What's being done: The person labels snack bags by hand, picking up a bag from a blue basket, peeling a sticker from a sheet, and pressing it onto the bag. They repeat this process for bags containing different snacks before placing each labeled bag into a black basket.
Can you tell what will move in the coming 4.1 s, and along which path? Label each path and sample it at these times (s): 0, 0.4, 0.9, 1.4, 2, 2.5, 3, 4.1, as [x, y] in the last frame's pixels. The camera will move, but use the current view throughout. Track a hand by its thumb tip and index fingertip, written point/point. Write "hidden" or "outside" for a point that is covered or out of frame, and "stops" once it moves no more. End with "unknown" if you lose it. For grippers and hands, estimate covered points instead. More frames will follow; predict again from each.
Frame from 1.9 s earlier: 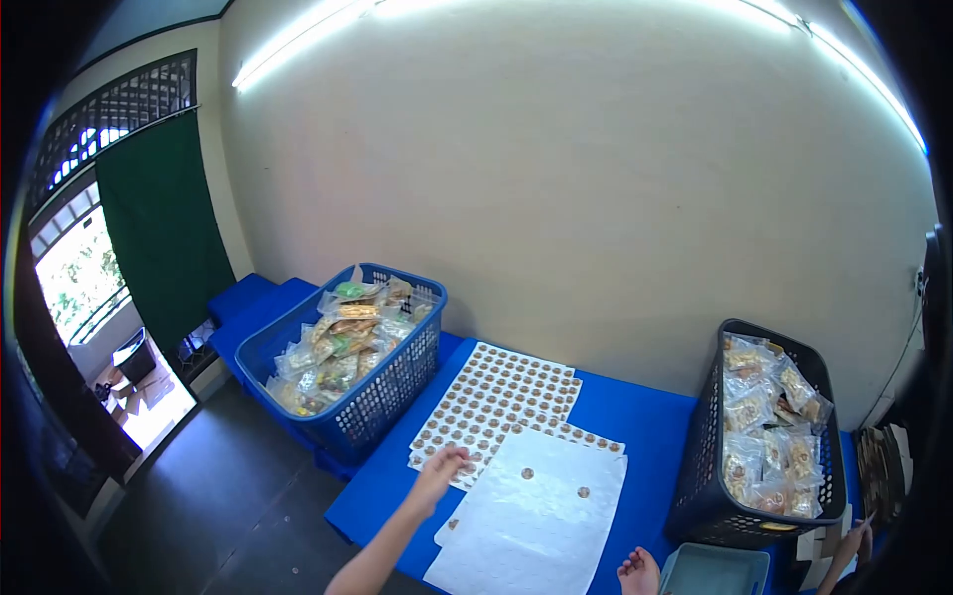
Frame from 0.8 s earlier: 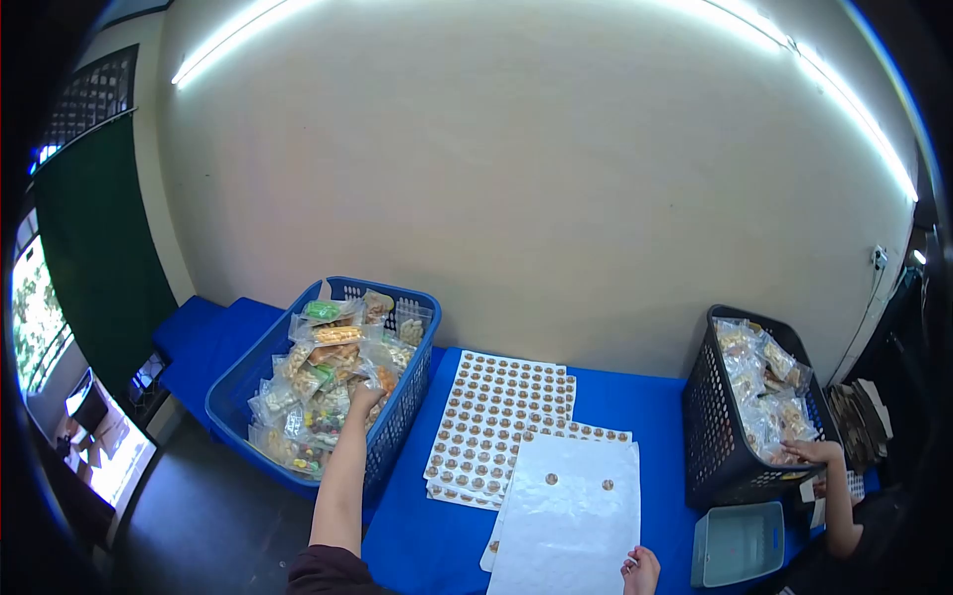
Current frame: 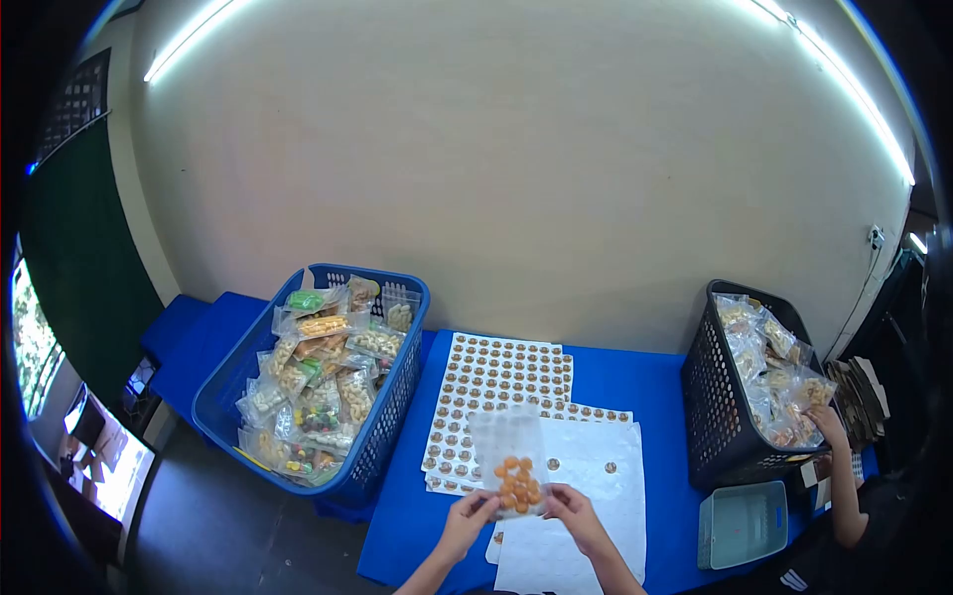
clear bag of round orange snacks: [512, 464] [477, 493] [441, 472] [455, 480] [460, 476] [465, 475] [467, 478] [551, 485]
round brown sticker: hidden hidden hidden [526, 421] [526, 421] [526, 420] [526, 420] [554, 490]
left hand: [495, 502]/[500, 498] [481, 500]/[486, 493] [437, 476]/[439, 470] [453, 484]/[451, 480] [460, 482]/[458, 478] [466, 484]/[464, 479] [466, 488]/[465, 485] [540, 492]/[542, 481]
right hand: [547, 499]/[541, 492] [495, 517]/[488, 520] [527, 439]/[532, 431] [527, 432]/[534, 422] [528, 435]/[531, 426] [529, 427]/[534, 428] [532, 424]/[533, 428] [564, 492]/[567, 489]

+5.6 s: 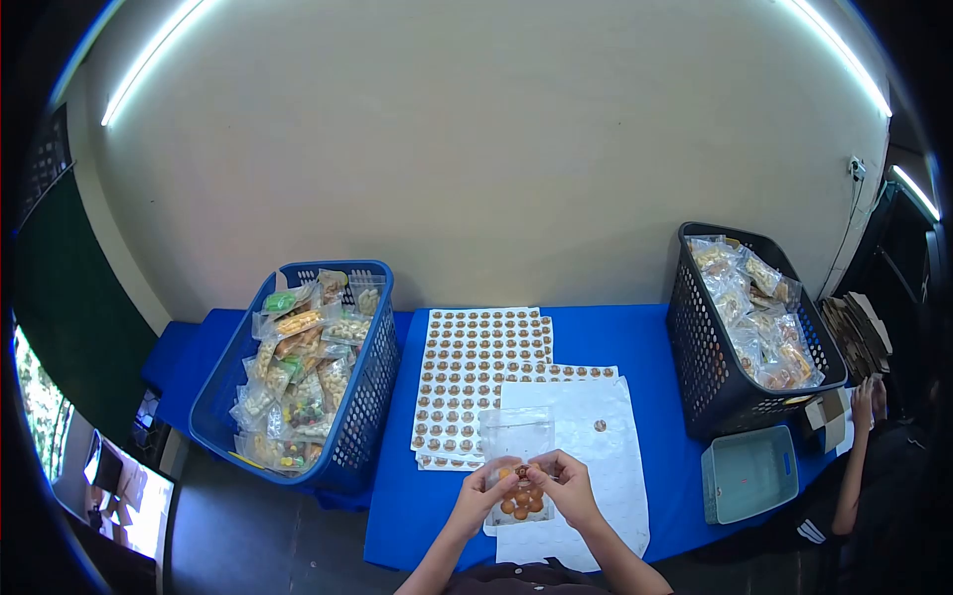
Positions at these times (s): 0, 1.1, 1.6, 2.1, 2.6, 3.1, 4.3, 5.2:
clear bag of round orange snacks: [518, 467] [517, 462] [500, 463] [446, 468] [458, 476] [503, 510] [462, 505] [470, 445]
nearly empty white sticker sheet: [581, 458] [581, 458] [581, 458] [581, 458] [569, 467] [584, 464] [624, 460] [603, 453]
partly used white sticker sheet: [555, 372] [555, 372] [555, 372] [555, 372] [555, 372] [555, 372] [507, 444] [461, 377]
round brown sticker: [523, 472] [517, 476] [542, 460] [566, 481] [575, 479] stops
left hand: [515, 477]/[518, 463] [503, 461]/[515, 459] [500, 470]/[500, 461] [443, 470]/[446, 466] [445, 468]/[456, 474] [502, 496]/[498, 511] [457, 495]/[453, 508] [466, 441]/[459, 442]
right hand: [531, 472]/[532, 466] [525, 470]/[525, 465] [544, 455]/[543, 458] [566, 482]/[569, 479] [620, 506]/[648, 492] [656, 497]/[655, 494] [687, 492]/[686, 487] [651, 491]/[653, 486]

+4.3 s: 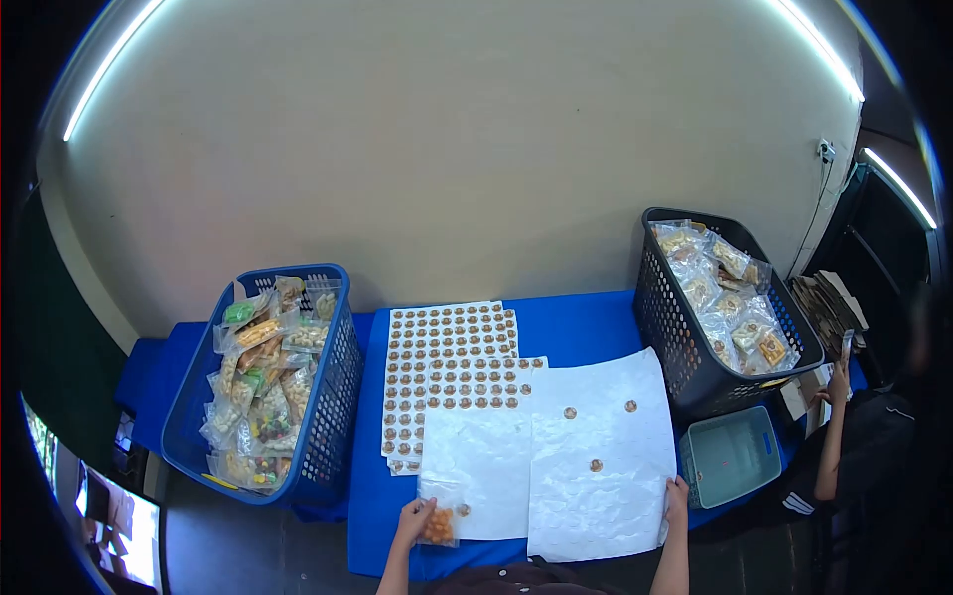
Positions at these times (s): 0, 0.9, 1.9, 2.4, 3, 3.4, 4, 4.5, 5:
clear bag of round orange snacks: [439, 510] [438, 452] [508, 407] [466, 520] [469, 511] [455, 516] [416, 477] [415, 473] [410, 472]
nearly empty white sticker sheet: [600, 454] [579, 453] [543, 485] [543, 485] [605, 454] hidden hidden hidden hidden
partly used white sticker sheet: [479, 443] [426, 382] [566, 387] [521, 454] stops
left hand: [433, 500]/[430, 514] [433, 449]/[427, 449] [487, 406]/[485, 402] [468, 510]/[461, 514] [470, 503]/[457, 508] [458, 505]/[447, 509] [400, 467]/[412, 470] [398, 464]/[408, 466] [393, 463]/[405, 467]
right hand: [668, 479]/[666, 474] [631, 480]/[632, 476] [609, 472]/[613, 475] [595, 489]/[592, 493] [600, 494]/[610, 484] [606, 485]/[616, 474] [542, 431]/[548, 421] [544, 429]/[548, 419] [544, 422]/[548, 418]

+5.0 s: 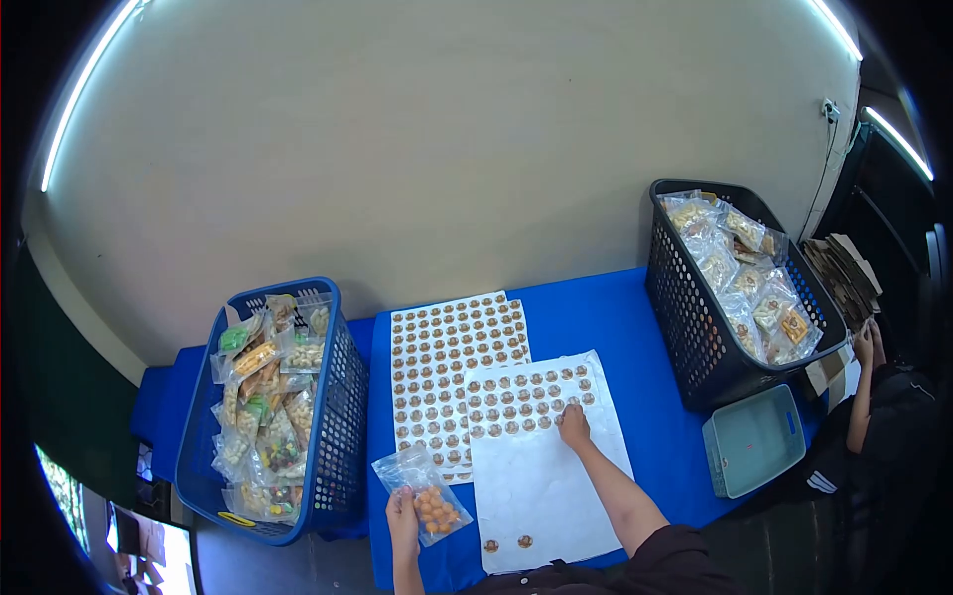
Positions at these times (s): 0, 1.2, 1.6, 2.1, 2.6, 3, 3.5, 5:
clear bag of round orange snacks: [424, 495] [419, 496] [423, 492] [419, 498] [422, 503] [495, 477] [524, 494] [514, 503]
round brown sticker: [560, 421] [561, 421] [561, 420] [560, 425] [562, 438] [578, 506] [523, 555] [508, 556]
left hand: [406, 488]/[419, 490] [402, 489]/[414, 492] [405, 486]/[418, 488] [403, 492]/[415, 493] [405, 499]/[417, 492] [497, 502]/[489, 473] [510, 512]/[520, 498] [499, 514]/[512, 504]
right hand: [561, 419]/[565, 415] [561, 422]/[563, 410] [560, 422]/[560, 414] [562, 427]/[561, 418] [568, 435]/[570, 430] [585, 484]/[586, 460] [541, 513]/[564, 477] [530, 517]/[551, 482]

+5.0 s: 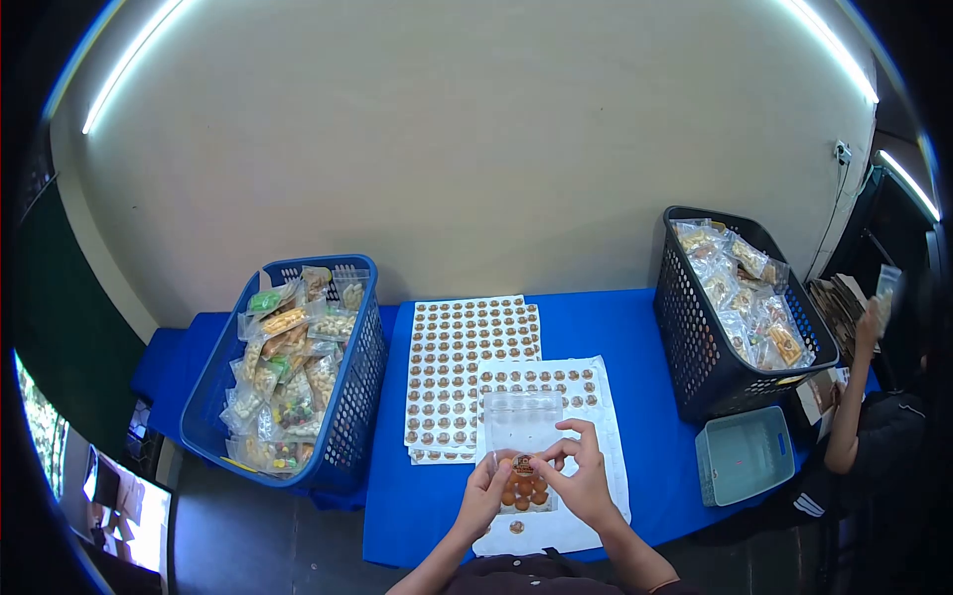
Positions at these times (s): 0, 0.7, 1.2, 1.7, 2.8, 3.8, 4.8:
clear bag of round orange snacks: [523, 452] [517, 450] [518, 449] [518, 447] [528, 452] [597, 445] [682, 426]
round brown sticker: [524, 464] [520, 462] [521, 460] [522, 457] [526, 468] [599, 458] [680, 437]
left hand: [508, 462]/[520, 457] [516, 469]/[515, 455] [519, 470]/[516, 452] [515, 464]/[515, 453] [529, 482]/[526, 463] [596, 465]/[594, 455] [674, 435]/[672, 438]
right hand: [537, 464]/[558, 431] [532, 462]/[554, 428] [534, 461]/[554, 428] [532, 459]/[554, 430] [534, 463]/[540, 462] [608, 461]/[610, 452] [694, 444]/[693, 437]

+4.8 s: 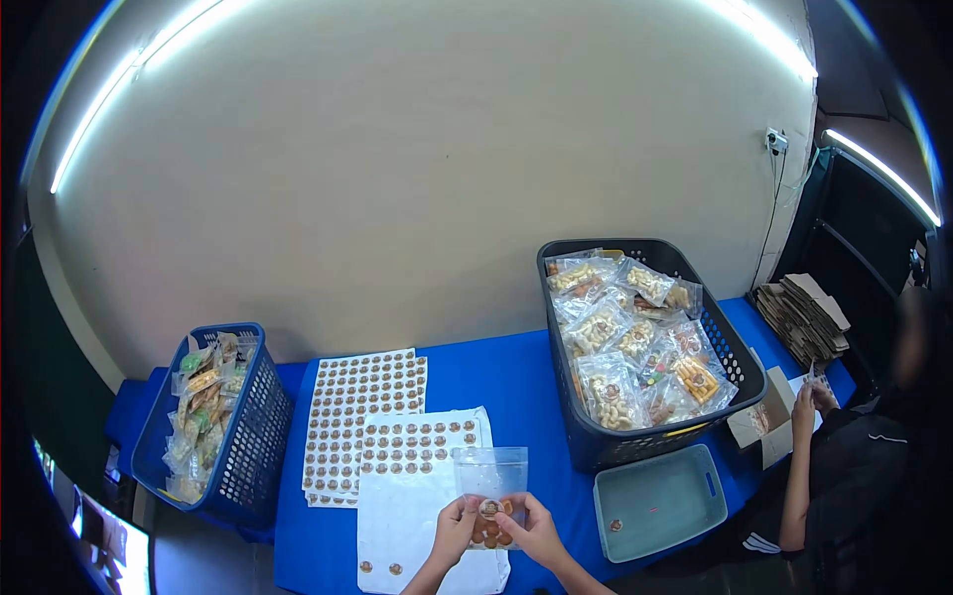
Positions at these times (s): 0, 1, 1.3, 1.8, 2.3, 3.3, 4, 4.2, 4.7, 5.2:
clear bag of round orange snacks: [491, 497] [493, 500] [419, 489] [430, 485] [479, 497] [352, 505] [472, 478] [514, 431] [638, 363] [638, 363]
round brown sticker: [488, 507] hidden hidden hidden hidden [361, 509] [479, 487] [523, 440] hidden hidden
left hand: [481, 504]/[488, 506] [489, 491]/[492, 490] [391, 469]/[401, 471] [410, 469]/[406, 465] [477, 490]/[481, 484] [321, 463]/[326, 468] [461, 484]/[474, 471] [444, 494]/[457, 477] [392, 524]/[400, 515] [231, 470]/[234, 464]
right hand: [497, 518]/[503, 509] [497, 501]/[503, 490] [434, 513]/[444, 509] [449, 508]/[455, 510] [499, 495]/[511, 473] [480, 524]/[476, 538] [503, 534]/[496, 541] [548, 486]/[534, 488] [539, 486]/[542, 504] [482, 498]/[477, 501]

